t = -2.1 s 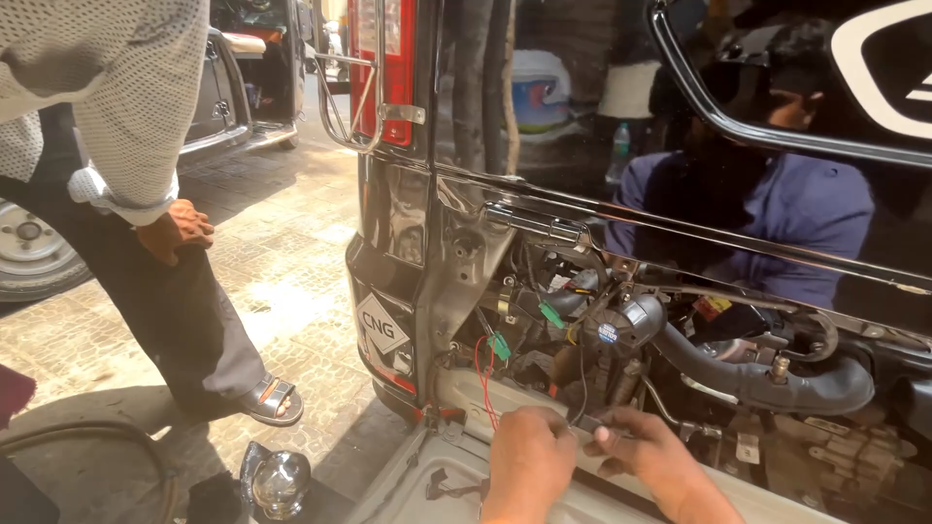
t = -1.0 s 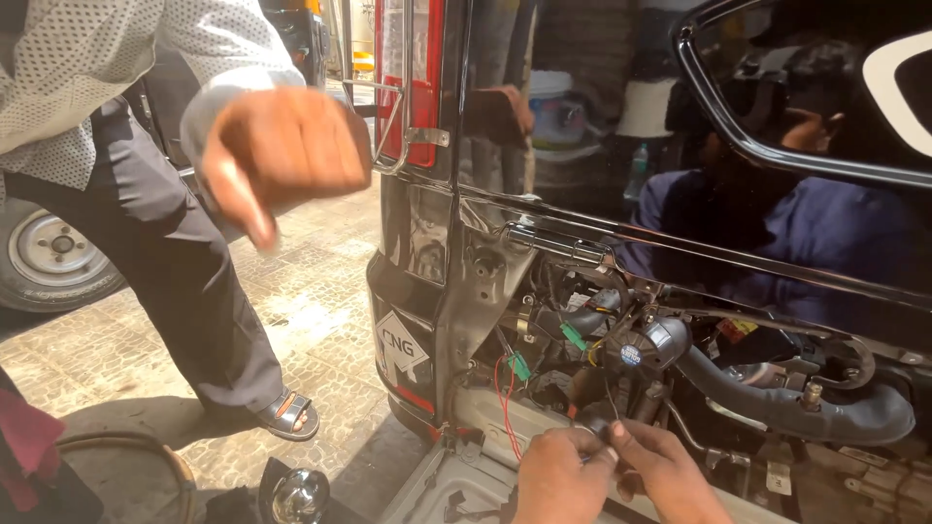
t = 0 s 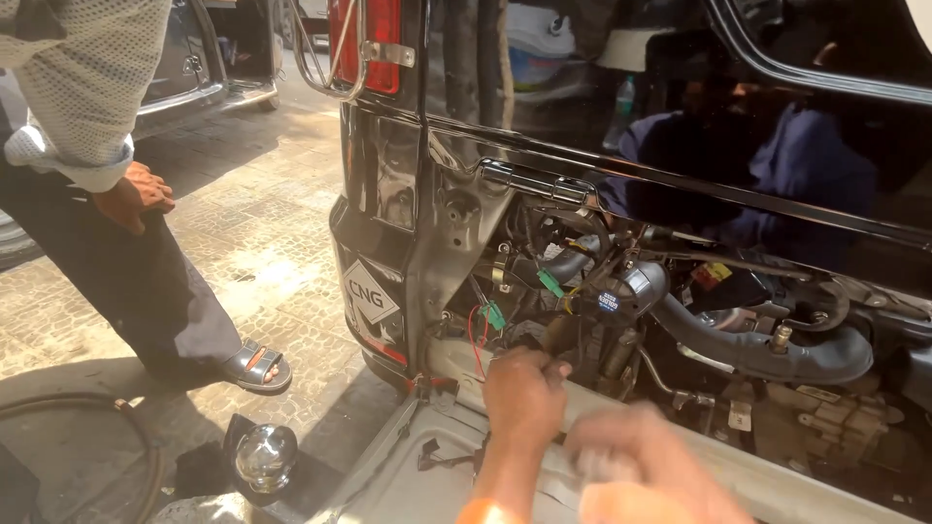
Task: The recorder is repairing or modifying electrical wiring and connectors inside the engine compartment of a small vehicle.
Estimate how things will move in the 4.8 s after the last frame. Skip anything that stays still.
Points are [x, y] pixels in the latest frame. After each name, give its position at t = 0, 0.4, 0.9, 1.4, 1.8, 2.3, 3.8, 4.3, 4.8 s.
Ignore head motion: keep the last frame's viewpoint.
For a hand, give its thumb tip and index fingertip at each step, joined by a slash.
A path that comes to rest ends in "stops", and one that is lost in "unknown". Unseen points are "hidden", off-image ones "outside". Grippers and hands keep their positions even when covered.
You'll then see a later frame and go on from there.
black electrical tape roll: [604, 466] [613, 470] [588, 489] [584, 486] [559, 457] [528, 420] [534, 340] [510, 317] [515, 325]
red and blue wire harness with connectors: [479, 364] [481, 375] [527, 420] [517, 402] [512, 387] [505, 381] [506, 387] [497, 380] [500, 381]
left hand: [563, 365]/[552, 371] [583, 376]/[569, 383] [494, 300]/[485, 300] [515, 310]/[506, 302] [475, 302]/[479, 301] [476, 309]/[483, 303] [488, 312]/[476, 310] [487, 310]/[471, 308] [485, 318]/[462, 308]
right hand: [595, 465]/[595, 434] [582, 483]/[594, 440] [582, 487]/[580, 456] [557, 504]/[568, 448] [560, 490]/[551, 473] [527, 431]/[531, 412] [534, 342]/[523, 345] [503, 315]/[498, 323] [519, 324]/[514, 322]

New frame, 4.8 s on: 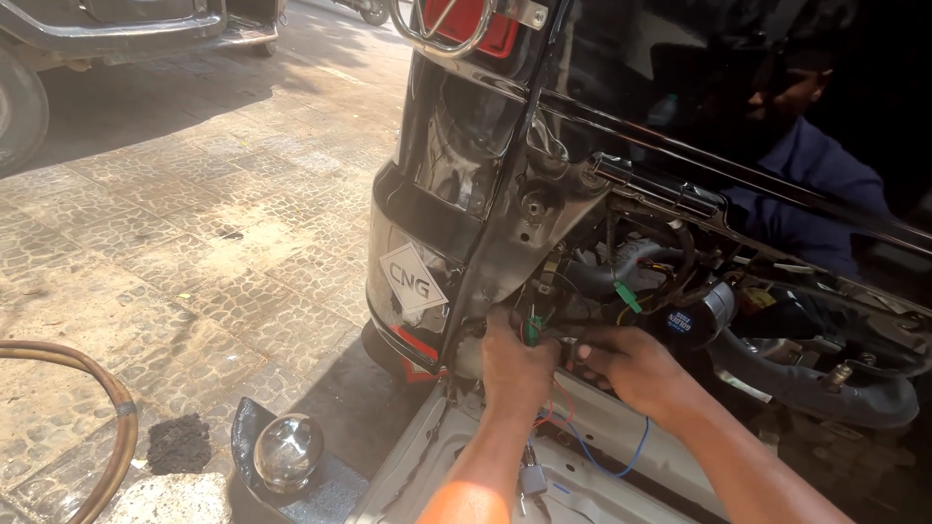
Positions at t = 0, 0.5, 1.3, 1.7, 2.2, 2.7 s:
black electrical tape roll: [574, 351] [577, 338] [543, 336] [515, 330] [546, 332] [577, 334]
left hand: [546, 341]/[519, 325] [546, 334]/[532, 323] [545, 351]/[548, 347] [551, 352]/[556, 347] [521, 327]/[536, 339] [551, 338]/[554, 332]
right hand: [581, 351]/[571, 347] [575, 334]/[566, 339] [563, 355]/[545, 326] [518, 336]/[521, 319] [550, 324]/[534, 311] [571, 335]/[570, 330]

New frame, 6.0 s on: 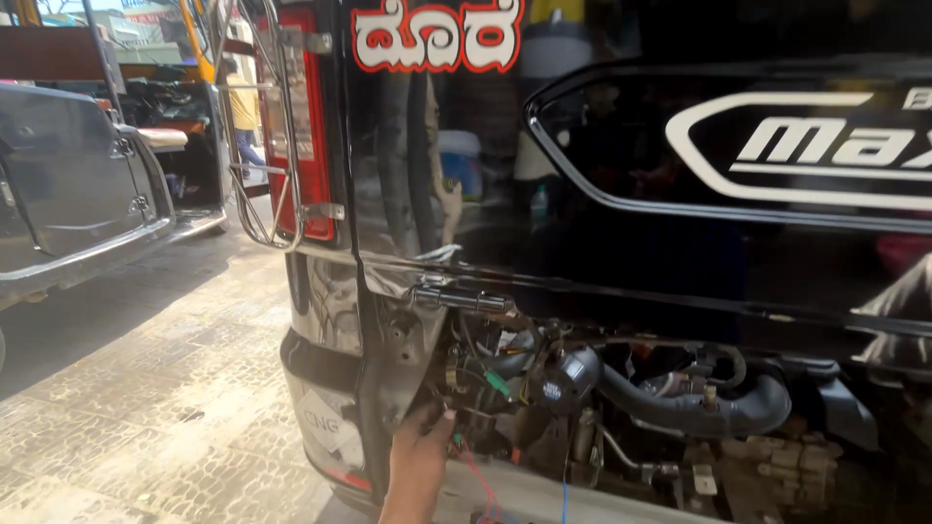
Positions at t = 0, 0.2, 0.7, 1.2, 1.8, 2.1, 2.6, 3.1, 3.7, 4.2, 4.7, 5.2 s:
black electrical tape roll: hidden [508, 431] [454, 466] [443, 459] [465, 440] [475, 431] [447, 458] [453, 442] [460, 423] [452, 468] [463, 448] [473, 431]
red and blue wire harness with connectors: [485, 492] [477, 491] outside outside [474, 518] [484, 505] outside [480, 522] [483, 510] outside [474, 522] [481, 504]
left hand: [446, 414]/[449, 404] [445, 413]/[445, 403] [446, 417]/[441, 410] [453, 421]/[447, 414] [454, 425]/[446, 416] [451, 424]/[443, 417] [453, 422]/[435, 419] [458, 429]/[444, 418] [450, 432]/[447, 420] [449, 432]/[438, 423] [456, 432]/[441, 428] [454, 437]/[452, 420]
right hand: outside/[515, 495] [489, 479]/[500, 433] [474, 494]/[457, 476] [451, 468]/[462, 432] [453, 448]/[463, 407] [467, 452]/[478, 436] [451, 481]/[446, 462] [463, 446]/[470, 425] [453, 451]/[451, 428] [444, 492]/[450, 447] [448, 454]/[454, 415] [473, 456]/[475, 436]

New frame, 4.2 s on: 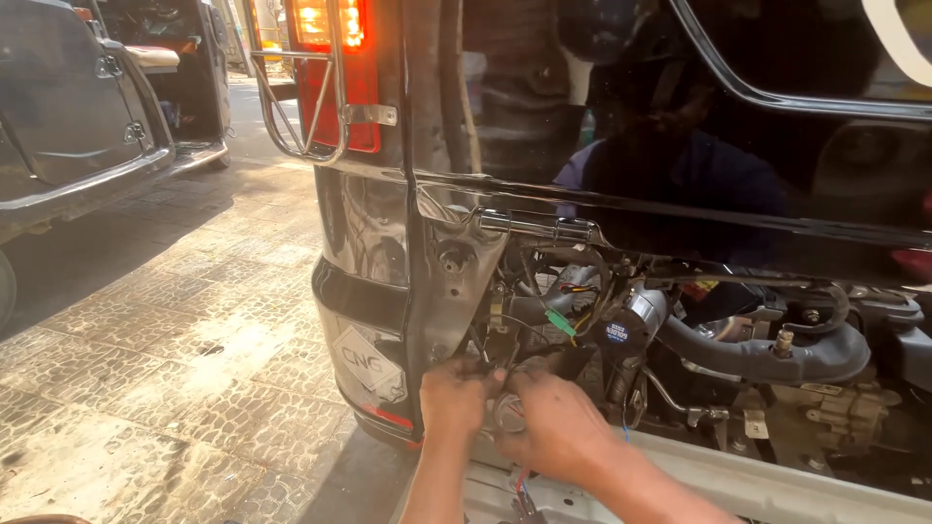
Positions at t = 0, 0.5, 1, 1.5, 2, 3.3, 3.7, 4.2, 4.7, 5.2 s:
black electrical tape roll: [508, 413] [516, 393] [523, 375] [496, 374] [464, 383] [486, 362] [479, 349] [477, 347] [476, 345] [469, 363]
red and blue wire harness with connectors: [520, 480] [530, 468] [533, 448] [531, 454] [544, 444] [531, 447] stops
left hand: [498, 375]/[482, 366] [508, 376]/[488, 371] [502, 380]/[496, 362] [502, 387]/[502, 373] [501, 390]/[498, 384] [505, 380]/[504, 365] [495, 372]/[508, 373] [497, 362]/[506, 368] [504, 374]/[501, 364] [473, 358]/[503, 374]
right hand: [502, 438]/[503, 391] [500, 399]/[503, 358] [525, 400]/[525, 380] [509, 363]/[509, 368] [479, 397]/[469, 371] [490, 378]/[493, 367] [478, 363]/[489, 329] [525, 328]/[526, 325] [484, 349]/[489, 346] [504, 341]/[494, 334]

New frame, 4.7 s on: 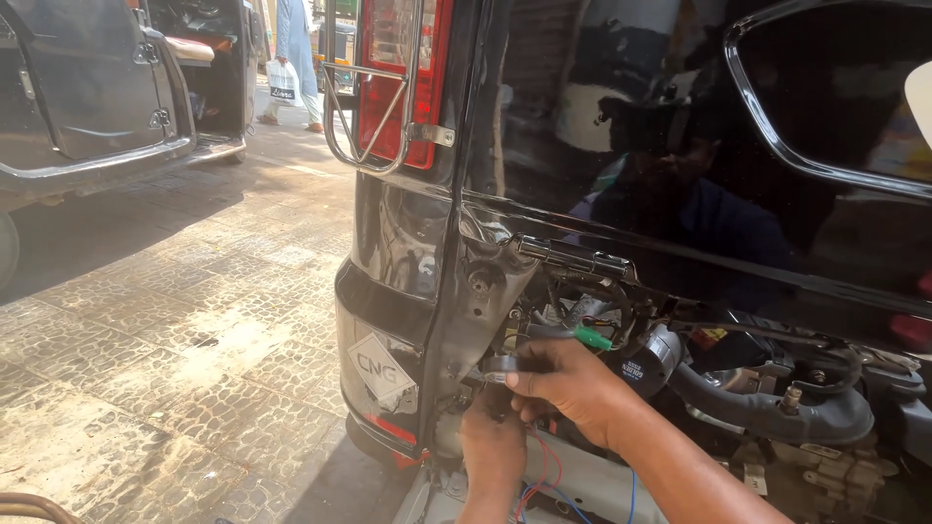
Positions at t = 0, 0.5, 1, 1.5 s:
black electrical tape roll: [499, 370] [485, 386] [522, 368] [491, 388]
left hand: [519, 401]/[516, 391] [489, 381]/[516, 401] [517, 391]/[511, 379] [516, 410]/[524, 413]
right hand: [509, 375]/[511, 372] [524, 369]/[514, 360] [535, 364]/[532, 366] [512, 405]/[518, 344]

